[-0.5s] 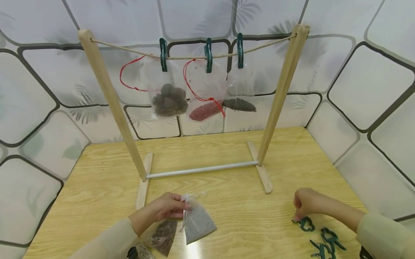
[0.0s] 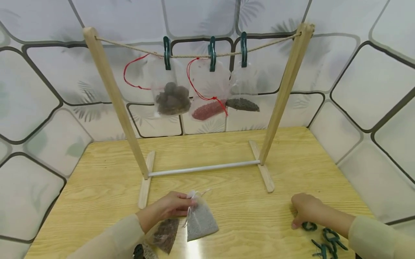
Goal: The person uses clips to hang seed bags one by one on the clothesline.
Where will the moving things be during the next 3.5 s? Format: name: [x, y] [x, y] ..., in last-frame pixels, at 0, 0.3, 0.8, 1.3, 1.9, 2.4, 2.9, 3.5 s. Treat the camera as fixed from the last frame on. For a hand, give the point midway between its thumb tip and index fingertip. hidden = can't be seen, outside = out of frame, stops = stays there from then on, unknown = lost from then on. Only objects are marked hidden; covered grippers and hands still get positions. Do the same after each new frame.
mesh bag of fine gray seeds: [200, 219] [201, 219] [201, 219] [201, 219] [202, 218] [194, 203] [183, 177] hidden
dark green plastic clip: [309, 225] [308, 225] [291, 216] [286, 209] [278, 204] [265, 188] [240, 165] hidden
left hand: [196, 202] [198, 200] [199, 200] [198, 200] [200, 201] [197, 192] [183, 163] unknown
right hand: [294, 220] [294, 218] [283, 209] [278, 202] [271, 196] [259, 178] [234, 154] unknown

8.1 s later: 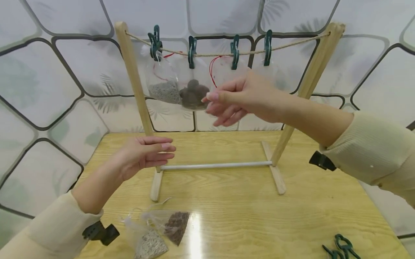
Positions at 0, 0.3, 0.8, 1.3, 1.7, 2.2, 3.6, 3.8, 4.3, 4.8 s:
mesh bag of reddish-brown seeds: [172, 225] [172, 225] [172, 225] [172, 225] [172, 225] [173, 225] [178, 214] [178, 214] stops
dark green plastic clip: [344, 245] [344, 245] [344, 245] [344, 245] [344, 245] [344, 243] [313, 214] [314, 214] [308, 212] [313, 221]

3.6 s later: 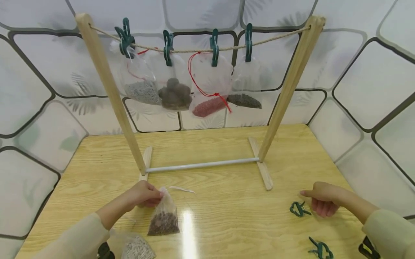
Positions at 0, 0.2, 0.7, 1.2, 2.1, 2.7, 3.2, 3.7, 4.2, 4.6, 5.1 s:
mesh bag of reddish-brown seeds: [164, 218] [165, 218] [165, 219] [166, 221] [167, 221] [174, 217] [195, 203] [222, 177] [224, 135] [223, 117] hidden
dark green plastic clip: [299, 209] [300, 209] [294, 207] [299, 216] [297, 216] [290, 212] [286, 201] [288, 171] [285, 138] [284, 116] hidden
left hand: [163, 198] [163, 198] [166, 199] [173, 200] [175, 200] [187, 196] [204, 185] [229, 158] [231, 111] [232, 88] unknown
right hand: [306, 202] [307, 207] [299, 207] [298, 209] [295, 208] [287, 203] [283, 190] [284, 161] [282, 125] [281, 100] unknown

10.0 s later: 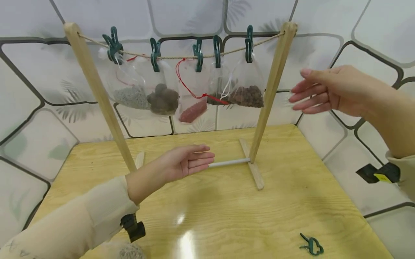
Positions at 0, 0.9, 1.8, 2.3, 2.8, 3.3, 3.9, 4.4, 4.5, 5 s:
mesh bag of pale beige seeds: [128, 252] [128, 252] [128, 252] [132, 247] [135, 241] [139, 236] [152, 227] [170, 222] [176, 217] [215, 199]
dark green plastic clip: [312, 245] [312, 245] [312, 245] [312, 245] [303, 231] [303, 233] [283, 225] [275, 210] [275, 204] [277, 189]
left hand: [206, 147] [170, 180] [123, 214] unknown
right hand: [296, 84] [277, 167] [297, 215] [311, 238] [302, 232] [290, 226] [275, 217] [271, 199] [271, 194] [272, 179]

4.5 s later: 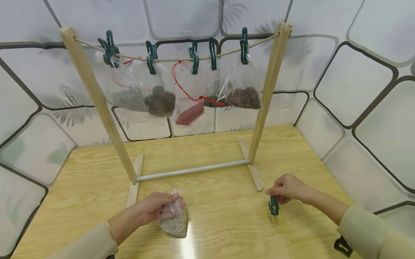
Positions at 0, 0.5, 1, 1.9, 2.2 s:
mesh bag of pale beige seeds: [174, 219] [212, 201] [230, 198] [263, 145] [268, 118]
dark green plastic clip: [274, 205] [275, 190] [279, 176] [290, 95] [297, 66]
left hand: [181, 197] [220, 180] [240, 176] [273, 113] [275, 82]
right hand: [270, 196] [271, 180] [275, 165] [287, 84] [296, 54]

